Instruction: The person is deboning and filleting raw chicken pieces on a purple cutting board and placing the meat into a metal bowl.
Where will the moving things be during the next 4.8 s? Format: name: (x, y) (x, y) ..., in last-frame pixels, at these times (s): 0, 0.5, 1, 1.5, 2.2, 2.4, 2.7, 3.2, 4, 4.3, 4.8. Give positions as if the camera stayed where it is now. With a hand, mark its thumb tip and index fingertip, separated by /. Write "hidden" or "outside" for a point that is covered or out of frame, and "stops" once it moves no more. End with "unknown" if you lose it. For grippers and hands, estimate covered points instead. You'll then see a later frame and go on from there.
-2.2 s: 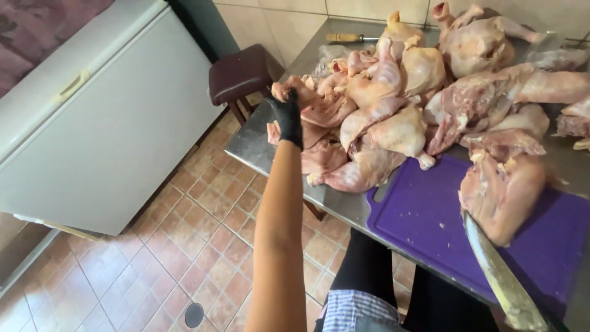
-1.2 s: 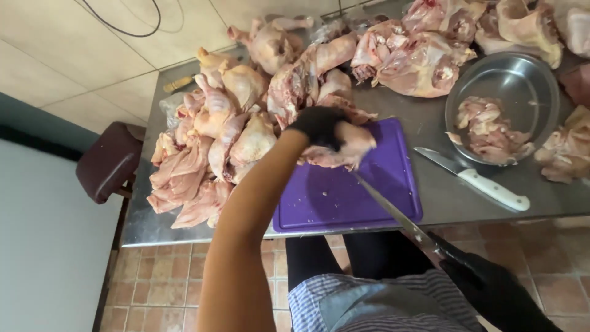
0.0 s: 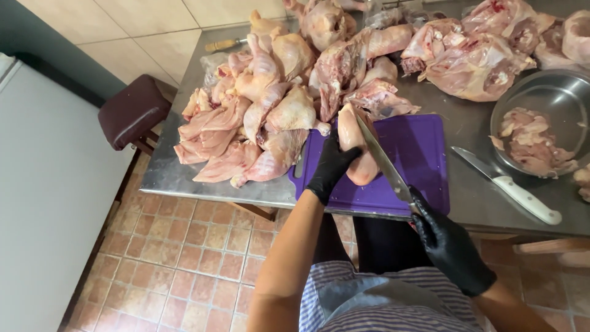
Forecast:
large wooden-handled knife: (395, 177) (363, 129) (380, 161) (394, 198) (438, 218) (408, 183) (408, 183) (387, 164) (401, 186) (401, 175) (384, 152)
bone-in chicken breast: (358, 146) (356, 147) (357, 146) (358, 146) (364, 148) (361, 145) (363, 144) (373, 149) stops
left hand: (362, 148)/(349, 125) (365, 145)/(340, 118) (361, 147)/(342, 125) (353, 150)/(343, 127) (347, 136)/(334, 122) (353, 145)/(338, 128) (358, 144)/(342, 134) (365, 145)/(352, 137) (359, 144)/(351, 131) stops
right hand: (414, 224)/(413, 193) (387, 176)/(379, 155) (408, 211)/(398, 190) (416, 243)/(412, 207) (466, 260)/(457, 225) (431, 227)/(429, 197) (423, 228)/(425, 191) (403, 218)/(405, 186) (422, 227)/(418, 192) (421, 222)/(421, 188) (406, 195)/(399, 163)

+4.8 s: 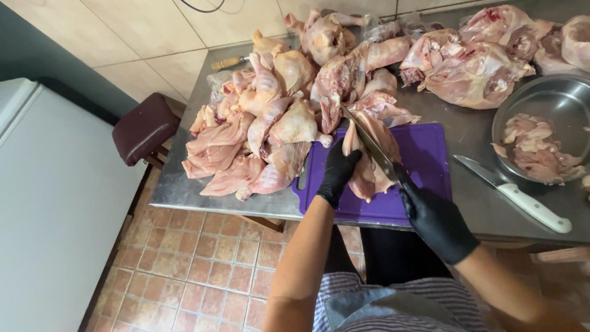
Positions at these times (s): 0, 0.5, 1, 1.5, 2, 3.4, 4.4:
large wooden-handled knife: (383, 161) (399, 179) (408, 181) (402, 173) (375, 165) (453, 139) (465, 130)
white-handled knife: (507, 189) (507, 189) (507, 189) (507, 189) (507, 189) (507, 189) (426, 169)
bone-in chicken breast: (372, 155) (376, 154) (383, 133) (383, 133) (383, 133) (370, 128) (375, 169)
boneless chicken fillet: hidden hidden (363, 174) (355, 178) (343, 174) (227, 133) (227, 133)
left hand: (358, 153)/(352, 138) (362, 154)/(353, 141) (355, 164)/(351, 145) (336, 175)/(334, 148) (378, 180)/(381, 164) (382, 160)/(385, 158) (369, 165)/(355, 156)
right hand: (408, 203)/(399, 172) (425, 212)/(410, 175) (438, 211)/(418, 177) (423, 187)/(410, 168) (407, 192)/(398, 178) (442, 188)/(448, 175) (416, 190)/(438, 170)

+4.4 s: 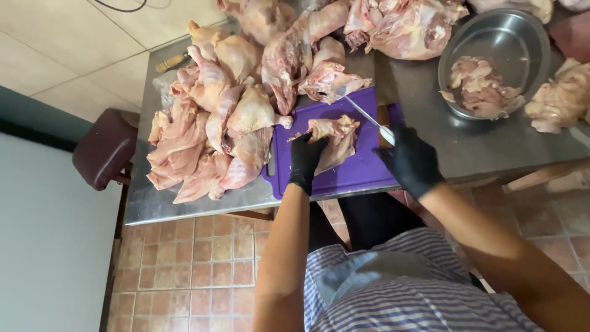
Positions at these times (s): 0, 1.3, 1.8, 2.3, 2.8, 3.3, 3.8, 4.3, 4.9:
white-handled knife: (382, 129) (367, 173) (352, 160) (395, 163) (489, 124) (404, 170) (356, 150) (344, 166) (345, 177)
bone-in chicken breast: (333, 140) (331, 143) (323, 137) (331, 132) (331, 147) (330, 147) (325, 143) (317, 139) (323, 140)
small strip of chicken meat: hidden hidden (341, 139) (372, 134) hidden hidden hidden hidden hidden
left hand: (331, 138)/(317, 131) (333, 136)/(323, 136) (326, 143)/(318, 138) (333, 150)/(322, 137) (322, 149)/(316, 144) (327, 149)/(322, 143) (337, 154)/(338, 134) (299, 108)/(333, 114) (290, 117)/(325, 119)
right hand: (377, 151)/(393, 128) (366, 178)/(357, 154) (354, 157)/(350, 158) (399, 158)/(391, 154) (486, 148)/(493, 133) (411, 191)/(403, 161) (379, 178)/(362, 159) (367, 194)/(357, 179) (365, 198)/(349, 181)

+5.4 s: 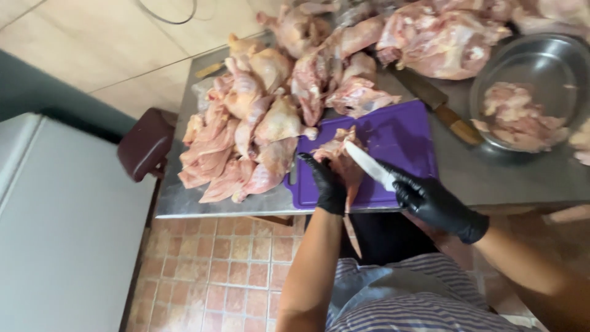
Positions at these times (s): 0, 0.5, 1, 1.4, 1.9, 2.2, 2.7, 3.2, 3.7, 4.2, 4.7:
white-handled knife: (387, 180) (531, 176) (454, 195) (443, 199) (402, 183) (396, 170) (371, 148) (366, 153) (365, 163) (362, 189) (436, 221)
bone-in chicken breast: (342, 159) (343, 161) (349, 173) (368, 170) (362, 152) (372, 140) (373, 136) (372, 136) (372, 133) (371, 132) (364, 143)
left hand: (321, 131)/(337, 134) (316, 168)/(317, 158) (353, 166)/(368, 167) (369, 151)/(362, 144) (339, 171)/(345, 145) (359, 156)/(353, 139) (360, 157)/(354, 143) (356, 154)/(350, 143) (359, 154)/(352, 144) (378, 154)/(370, 138) (513, 129)/(554, 100)
right hand: (396, 193)/(385, 171) (534, 190)/(537, 162) (463, 203)/(457, 173) (452, 209)/(444, 177) (412, 208)/(405, 171) (402, 188)/(394, 156) (379, 159)/(368, 141) (379, 167)/(366, 147) (370, 172)/(365, 155) (359, 178)/(361, 170) (444, 229)/(439, 207)

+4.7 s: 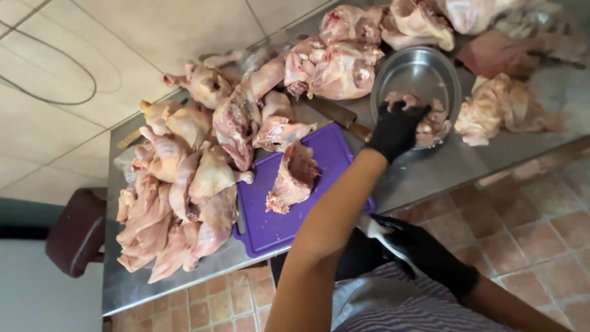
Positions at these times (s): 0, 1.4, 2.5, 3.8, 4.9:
white-handled knife: (376, 231) (319, 185) (325, 205) (293, 202) (286, 189)
bone-in chicken breast: (293, 177) (307, 167) (300, 170) (304, 167) (301, 163)
left hand: (412, 130)/(431, 101) (296, 179)/(283, 169) (283, 180)/(277, 178) (285, 182)/(280, 179) (283, 176)/(278, 173)
right hand: (384, 237)/(375, 216) (324, 195)/(315, 177) (330, 214)/(324, 198) (306, 218)/(303, 209) (287, 195)/(292, 189)

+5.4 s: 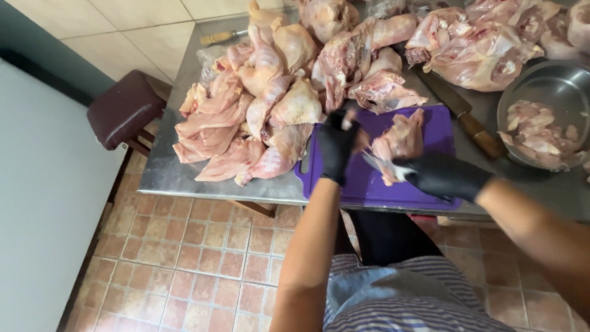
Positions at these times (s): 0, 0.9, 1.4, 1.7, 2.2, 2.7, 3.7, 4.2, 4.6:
white-handled knife: (396, 171) (381, 177) (352, 151) (394, 202) (392, 182) (556, 169) (396, 160) (395, 158) (415, 153)
bone-in chicken breast: (399, 143) (399, 143) (399, 143) (399, 143) (399, 143) (399, 143) (442, 133) (423, 146) (409, 173)
small chicken trimming: (356, 132) (354, 152) (352, 150) (343, 153) (373, 161) hidden hidden hidden hidden
left hand: (358, 121)/(354, 116) (347, 163)/(345, 155) (347, 166)/(347, 159) (339, 156)/(335, 148) (379, 165)/(377, 155) (483, 148)/(464, 103) (373, 168)/(351, 134) (381, 160)/(362, 130) (367, 170)/(347, 140)
right hand: (396, 173)/(392, 171) (386, 197)/(382, 181) (367, 171)/(357, 149) (402, 211)/(391, 199) (399, 191)/(395, 165) (554, 200)/(554, 167) (425, 184)/(408, 168) (407, 166)/(398, 160) (415, 157)/(402, 145)

